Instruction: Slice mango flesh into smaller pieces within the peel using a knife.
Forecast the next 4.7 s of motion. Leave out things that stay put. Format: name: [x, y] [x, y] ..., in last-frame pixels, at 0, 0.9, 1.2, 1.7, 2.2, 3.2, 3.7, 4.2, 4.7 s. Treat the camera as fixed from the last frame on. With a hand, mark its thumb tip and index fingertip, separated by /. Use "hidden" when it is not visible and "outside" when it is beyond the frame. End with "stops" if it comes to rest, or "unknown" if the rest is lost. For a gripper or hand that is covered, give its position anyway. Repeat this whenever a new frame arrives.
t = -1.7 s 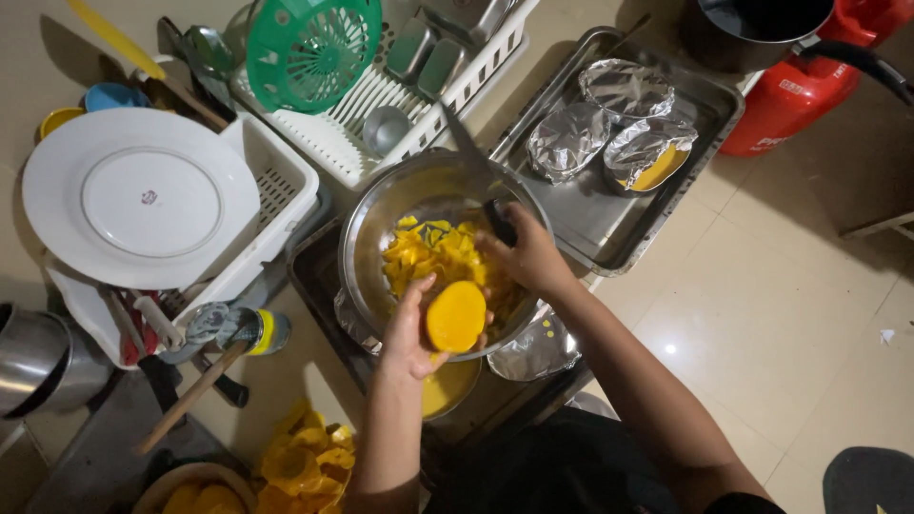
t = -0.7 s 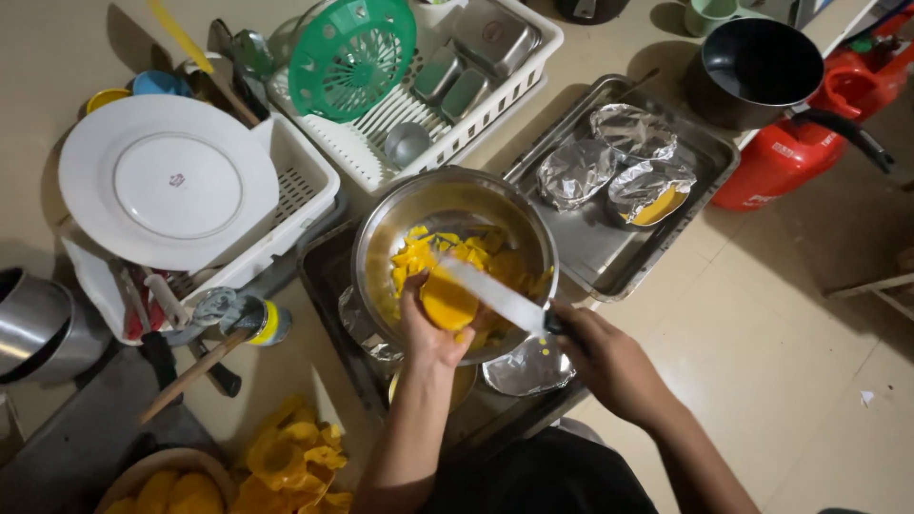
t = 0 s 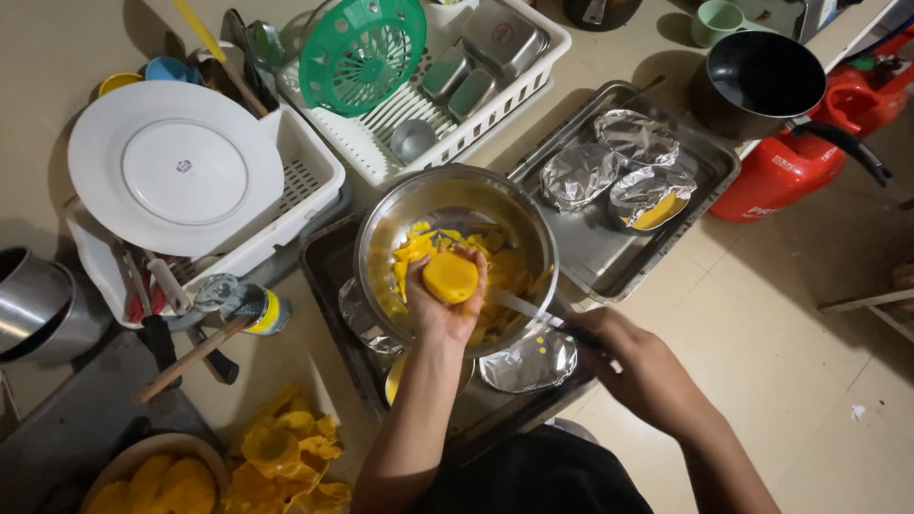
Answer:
black-handled kitchen knife: [526, 308] [489, 313] [487, 312] [487, 312] [482, 314] [467, 317] [477, 318] stops
peeled mango half: [450, 277] [466, 275] [467, 276] stops
left hand: [424, 254]/[443, 249] [443, 252]/[460, 246] [446, 253]/[463, 247] [444, 255]/[467, 247] [451, 256]/[468, 240] [443, 265]/[467, 229] [445, 265]/[465, 232] [442, 261]/[461, 245] [443, 268]/[458, 250]
right hand: [584, 352]/[580, 315] [541, 344]/[521, 310] [536, 338]/[519, 306] [544, 336]/[517, 303] [545, 340]/[520, 305] [534, 335]/[511, 307] [541, 336]/[515, 307] stops

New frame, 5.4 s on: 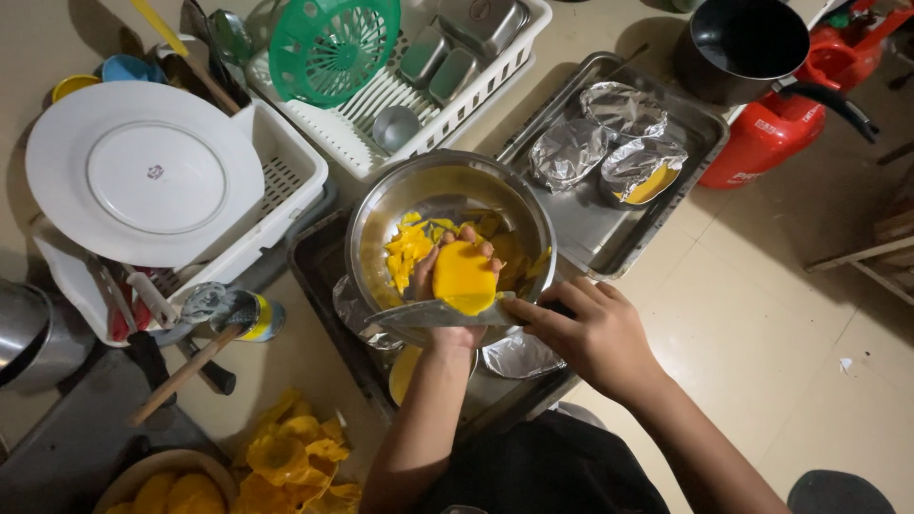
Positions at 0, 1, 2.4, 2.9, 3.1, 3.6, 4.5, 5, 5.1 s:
black-handled kitchen knife: [468, 316] [464, 305] [534, 231] [490, 258] [519, 265] [495, 269] [541, 249] [522, 286] [506, 303]
peeled mango half: [464, 276] [457, 277] [459, 279] [488, 317] [470, 297] [501, 330] [448, 270] stops
left hand: [431, 249]/[449, 241] [426, 255]/[454, 239] [429, 259]/[451, 244] [485, 298]/[513, 263] [458, 270]/[480, 250] [495, 304]/[541, 274] [435, 265]/[423, 225] [412, 254]/[434, 226] [420, 252]/[442, 229]
right hand: [536, 329]/[511, 301] [523, 326]/[496, 294] [548, 265]/[553, 227] [529, 310]/[528, 267] [558, 312]/[555, 265] [543, 326]/[549, 275] [559, 319]/[561, 292] [569, 342]/[560, 307] [562, 355]/[549, 311]

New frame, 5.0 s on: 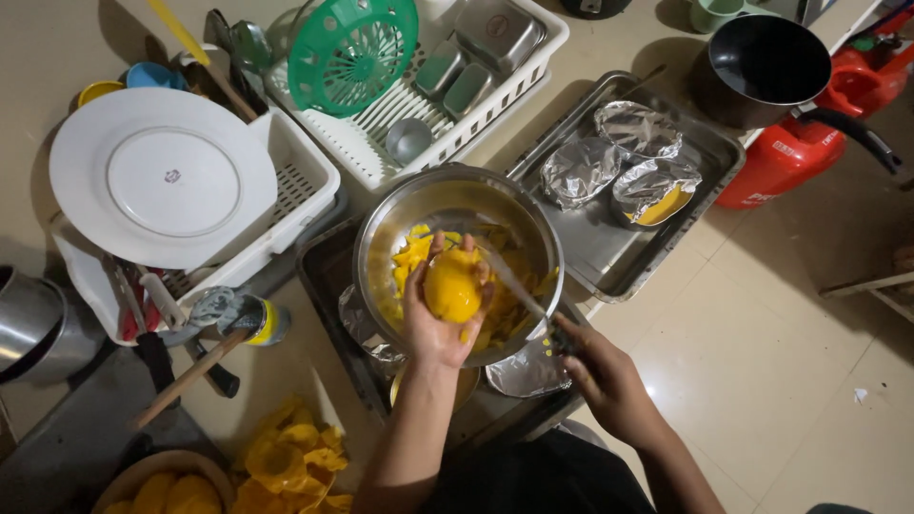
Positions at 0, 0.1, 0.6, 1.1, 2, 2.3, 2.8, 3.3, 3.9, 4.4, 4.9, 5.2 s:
black-handled kitchen knife: [524, 297] [508, 314] [485, 315] [479, 305] [478, 322] [478, 321] [479, 318] [479, 311] [481, 303] [487, 276] [481, 323] [481, 324]
peeled mango half: [453, 286] [454, 284] [459, 283] [462, 290] [458, 288] [459, 287] [459, 286] [463, 289] [465, 300] [469, 310] [461, 285] [462, 285]
left hand: [416, 263]/[438, 236] [424, 261]/[447, 238] [427, 267]/[452, 243] [429, 267]/[459, 248] [427, 269]/[452, 245] [430, 266]/[452, 244] [431, 262]/[453, 246] [433, 264]/[457, 248] [438, 272]/[461, 256] [438, 276]/[475, 252] [432, 266]/[456, 244] [432, 266]/[458, 240]
right hand: [569, 354]/[562, 319] [562, 367]/[550, 323] [543, 357]/[525, 323] [541, 348]/[522, 311] [541, 361]/[515, 326] [540, 363]/[518, 325] [541, 358]/[520, 323] [540, 352]/[520, 317] [539, 343]/[519, 309] [543, 324]/[528, 288] [544, 362]/[521, 327] [553, 367]/[521, 328]

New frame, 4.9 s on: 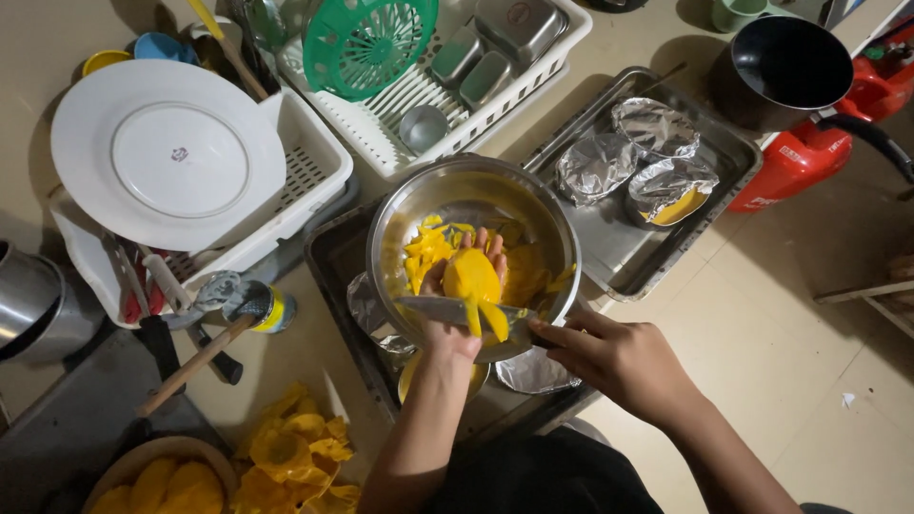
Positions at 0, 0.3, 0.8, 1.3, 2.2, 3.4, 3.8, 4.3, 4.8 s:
black-handled kitchen knife: [494, 317] [494, 318] [495, 319] [495, 313] [496, 309] [489, 288] [487, 281] [493, 273] [494, 314]
right hand: [557, 359]/[535, 323] [565, 364]/[535, 324] [564, 364]/[535, 325] [562, 356]/[536, 318] [560, 351]/[536, 315] [550, 333]/[525, 294] [543, 326]/[522, 288] [554, 314]/[536, 278] [554, 353]/[527, 317]

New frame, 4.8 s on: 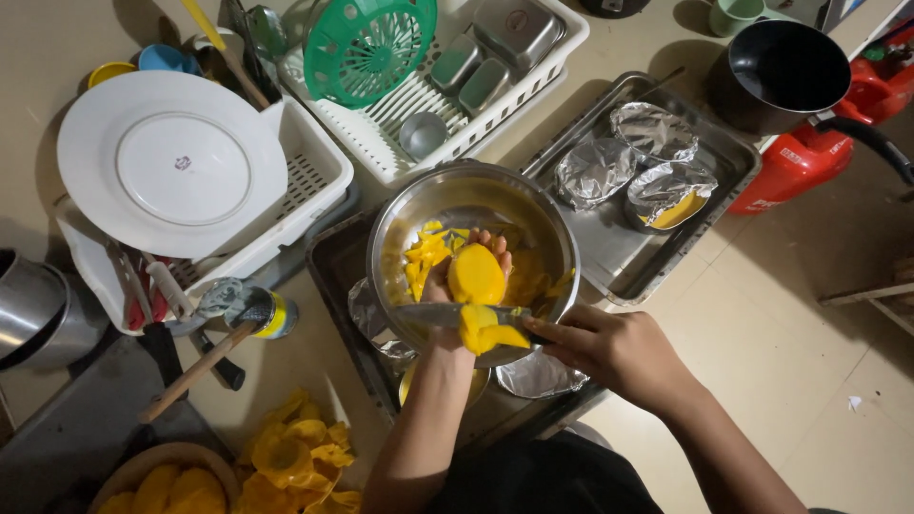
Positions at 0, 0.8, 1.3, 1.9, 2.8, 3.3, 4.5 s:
black-handled kitchen knife: [494, 317] [493, 309] [493, 306] [492, 301] [493, 295] [494, 288] [500, 304]
left hand: [450, 251]/[475, 232] [453, 249]/[475, 231] [455, 250]/[474, 233] [454, 254]/[477, 236] [464, 256]/[485, 246] [463, 259]/[486, 250] [438, 257]/[466, 240]
right hand: [554, 355]/[527, 320] [558, 351]/[528, 312] [557, 348]/[529, 310] [556, 345]/[530, 306] [559, 337]/[533, 299] [562, 329]/[533, 292] [561, 332]/[542, 303]

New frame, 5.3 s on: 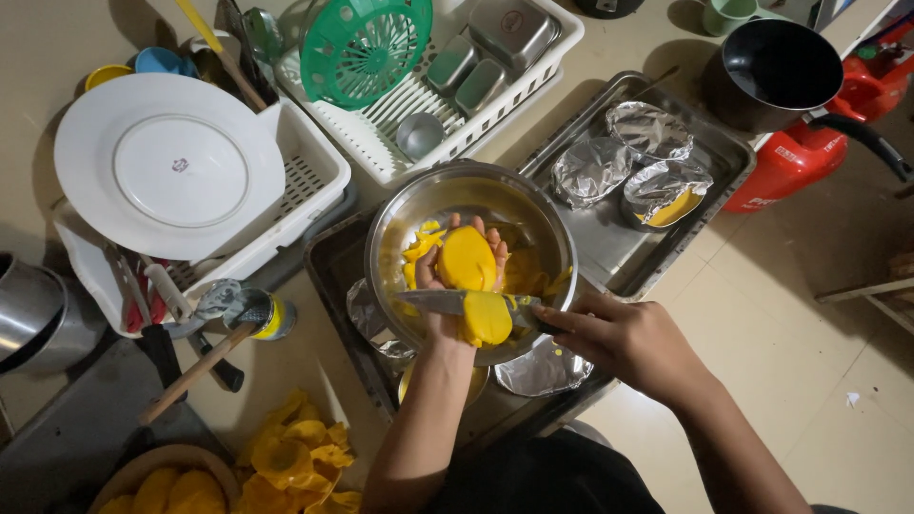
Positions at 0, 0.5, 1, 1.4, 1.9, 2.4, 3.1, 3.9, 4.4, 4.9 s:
black-handled kitchen knife: [497, 306] [497, 304] [498, 302] [496, 299] [496, 293] [496, 290] [497, 282] [499, 269] [518, 250] [538, 254]
peeled mango half: [467, 260] [468, 261] [472, 263] [475, 266] [480, 267] [481, 271] [479, 276] [481, 279] [484, 288] [445, 277]
left hand: [433, 244]/[454, 217] [434, 244]/[459, 216] [439, 247]/[463, 223] [442, 250]/[466, 227] [445, 251]/[471, 230] [448, 250]/[472, 231] [446, 250]/[478, 224] [446, 261]/[479, 233] [451, 260]/[496, 229] [427, 261]/[431, 244]
right hand: [565, 344]/[543, 309] [564, 344]/[539, 308] [565, 341]/[541, 307] [563, 339]/[540, 304] [562, 334]/[538, 298] [561, 332]/[537, 294] [558, 327]/[540, 290] [549, 316]/[532, 279] [554, 301]/[545, 261] [593, 268]/[592, 260]

